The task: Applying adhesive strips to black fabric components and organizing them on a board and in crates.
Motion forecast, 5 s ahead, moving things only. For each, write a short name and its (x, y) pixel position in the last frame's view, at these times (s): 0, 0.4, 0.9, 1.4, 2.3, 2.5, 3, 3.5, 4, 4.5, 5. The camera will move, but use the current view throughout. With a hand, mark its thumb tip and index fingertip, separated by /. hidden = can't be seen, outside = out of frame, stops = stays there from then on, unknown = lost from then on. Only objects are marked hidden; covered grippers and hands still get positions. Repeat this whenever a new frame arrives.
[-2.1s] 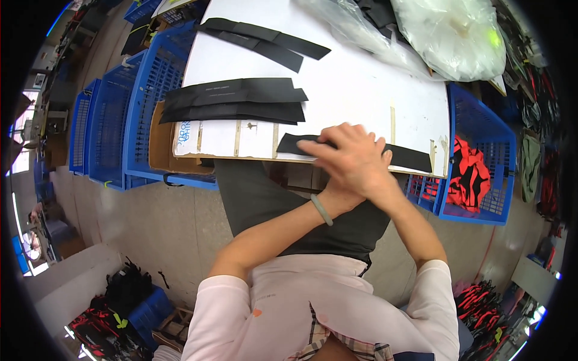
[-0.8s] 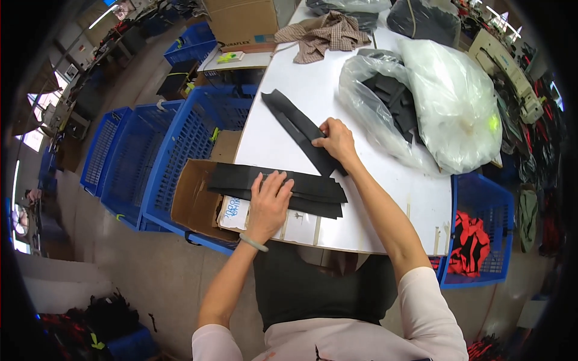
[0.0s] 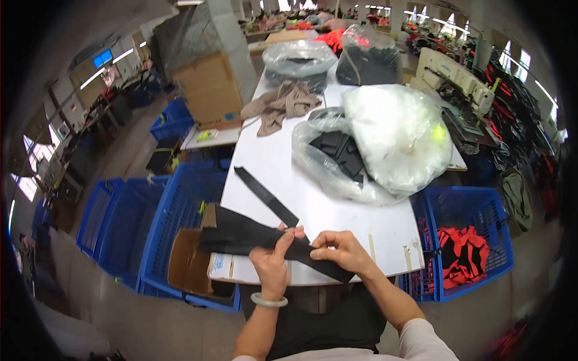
black fabric strip: (282, 242) (293, 241) (289, 239) (298, 226) (298, 249) (301, 243) (285, 242) (276, 244) (284, 241) (285, 248) (280, 254)
translucent white adhesive strip: hidden hidden hidden hidden (409, 168) (358, 197) (308, 243) (313, 252) (315, 249) (310, 246) (306, 269)
left hand: (289, 235)/(293, 231) (291, 231)/(299, 229) (287, 230)/(297, 234) (276, 214)/(296, 212) (287, 229)/(294, 247) (308, 233)/(313, 234) (317, 250)/(317, 238) (311, 248)/(311, 245) (310, 242)/(312, 248) (306, 244)/(310, 247) (253, 229)/(275, 246)
right hand: (312, 256)/(314, 253) (317, 262)/(316, 257) (312, 264)/(318, 259) (318, 255)/(329, 237) (403, 169)/(405, 172) (370, 194)/(370, 196) (321, 244)/(320, 243) (322, 266)/(327, 254) (320, 254)/(328, 253) (317, 253)/(319, 252) (312, 276)/(321, 273)

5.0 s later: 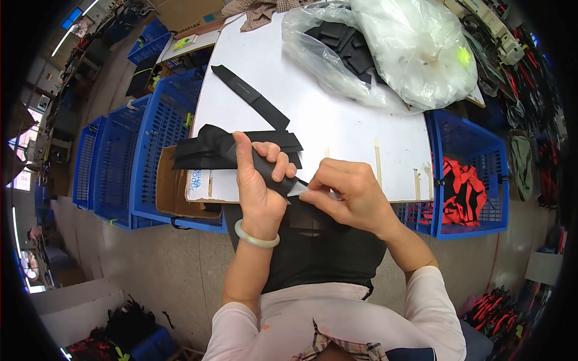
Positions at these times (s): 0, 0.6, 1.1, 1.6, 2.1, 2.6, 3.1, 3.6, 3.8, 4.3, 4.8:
black fabric strip: (264, 168) (265, 171) (271, 173) (263, 168) (267, 181) (263, 167) (341, 161) (356, 184) (359, 188) (358, 188) (351, 189)
left hand: (228, 136)/(259, 157) (223, 140)/(252, 157) (239, 139)/(263, 160) (231, 140)/(258, 161) (331, 193)/(314, 187) (267, 156)/(299, 170) (312, 193)/(317, 189) (349, 214)/(364, 188) (355, 213)/(369, 190) (354, 211)/(371, 190) (360, 206)/(371, 189)
right hand: (307, 198)/(319, 195) (312, 196)/(319, 189) (301, 192)/(305, 183) (295, 189)/(309, 183) (313, 192)/(317, 183) (323, 196)/(325, 188) (367, 170)/(368, 163) (383, 207)/(385, 187) stops

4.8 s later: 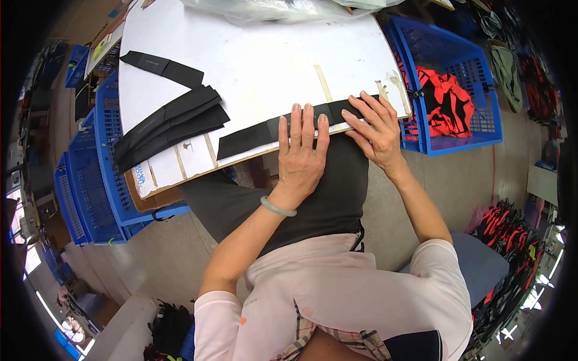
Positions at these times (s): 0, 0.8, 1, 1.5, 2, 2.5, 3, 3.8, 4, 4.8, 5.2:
black fabric strip: (298, 125) (296, 124) (290, 126) (298, 123) (303, 123) (296, 121) (166, 124) (128, 137) hidden hidden hidden
black fabric strip: (163, 68) (163, 68) (163, 68) (163, 68) (163, 68) (163, 68) (163, 68) (139, 116) (131, 136) (174, 112) (181, 99)
left hand: (319, 140)/(324, 117) (318, 141)/(324, 119) (320, 142)/(323, 120) (324, 137)/(329, 117) (326, 143)/(328, 121) (317, 141)/(319, 118) (176, 143)/(170, 128) (159, 126)/(148, 107) (141, 125)/(152, 94) (151, 101)/(180, 94) (143, 98)/(175, 69)
right hand: (350, 132)/(345, 114) (352, 131)/(347, 112) (335, 124)/(336, 111) (246, 143)/(248, 134) (239, 145)/(240, 135) (232, 146)/(236, 137) (287, 37)/(285, 37) (176, 94)/(162, 94) (195, 121)/(183, 106) (241, 117)/(251, 109) (234, 126)/(245, 90)

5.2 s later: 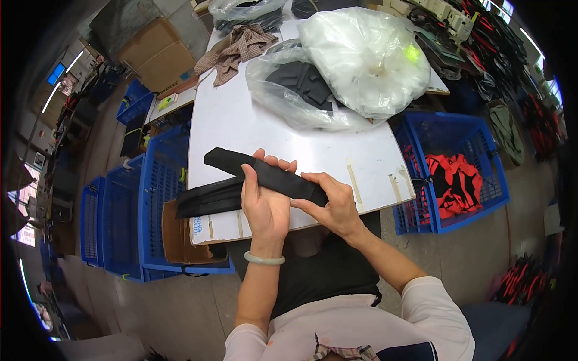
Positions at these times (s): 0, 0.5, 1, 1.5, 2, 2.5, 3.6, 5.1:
black fabric strip: (268, 176) (276, 183) (297, 199) (308, 194) (285, 198) (280, 209) (263, 219) (263, 221)
translucent white adhesive strip: hidden hidden (368, 82) (342, 138) (307, 199) (312, 208) (300, 218) (289, 223)
left hand: (242, 167)/(264, 155) (269, 164)/(289, 184) (300, 186)/(309, 205) (323, 185)/(325, 182) (317, 195)/(315, 191) (316, 218)/(316, 200) (229, 189)/(247, 202) (234, 194)/(256, 206)
right hand: (296, 202)/(306, 180) (302, 207)/(307, 197) (367, 81)/(363, 84) (358, 150)/(361, 147) (323, 212)/(333, 204) (323, 205)/(323, 204) (304, 227)/(310, 222) (297, 229)/(297, 224)

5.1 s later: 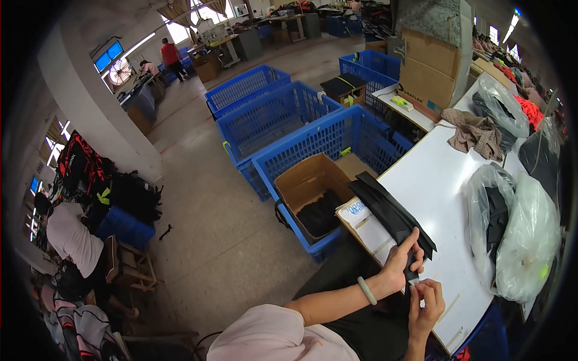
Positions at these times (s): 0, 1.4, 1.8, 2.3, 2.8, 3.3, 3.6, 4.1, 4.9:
black fabric strip: (409, 264) (411, 260) (437, 307) (428, 307) stops
left hand: (416, 228)/(414, 250) (424, 260)/(433, 273) (416, 323)/(431, 312) (413, 320)/(434, 311) (410, 321)/(433, 315) stops
right hand: (412, 291)/(419, 289) (417, 299)/(422, 293) (441, 324)/(447, 322) (420, 333)/(436, 322) (426, 335)/(439, 327) stops

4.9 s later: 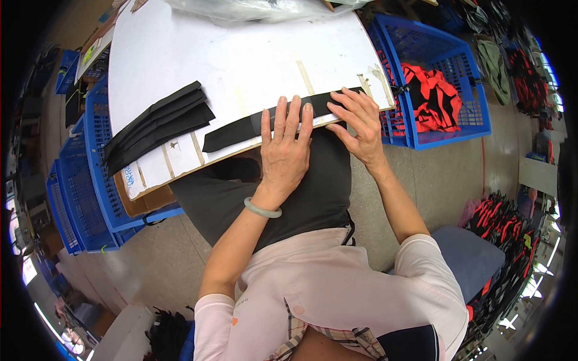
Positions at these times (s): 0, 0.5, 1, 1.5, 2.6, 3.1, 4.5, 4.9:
black fabric strip: (284, 117) (286, 115) (283, 119) (282, 119) (274, 118) (283, 118) (149, 144) (151, 144)
right hand: (332, 126)/(332, 107) (282, 115)/(279, 101) (245, 131)/(250, 122) (239, 127)/(245, 120) (219, 144)/(230, 121) (209, 146)/(219, 124) (153, 133)/(160, 117) (163, 136)/(168, 124)

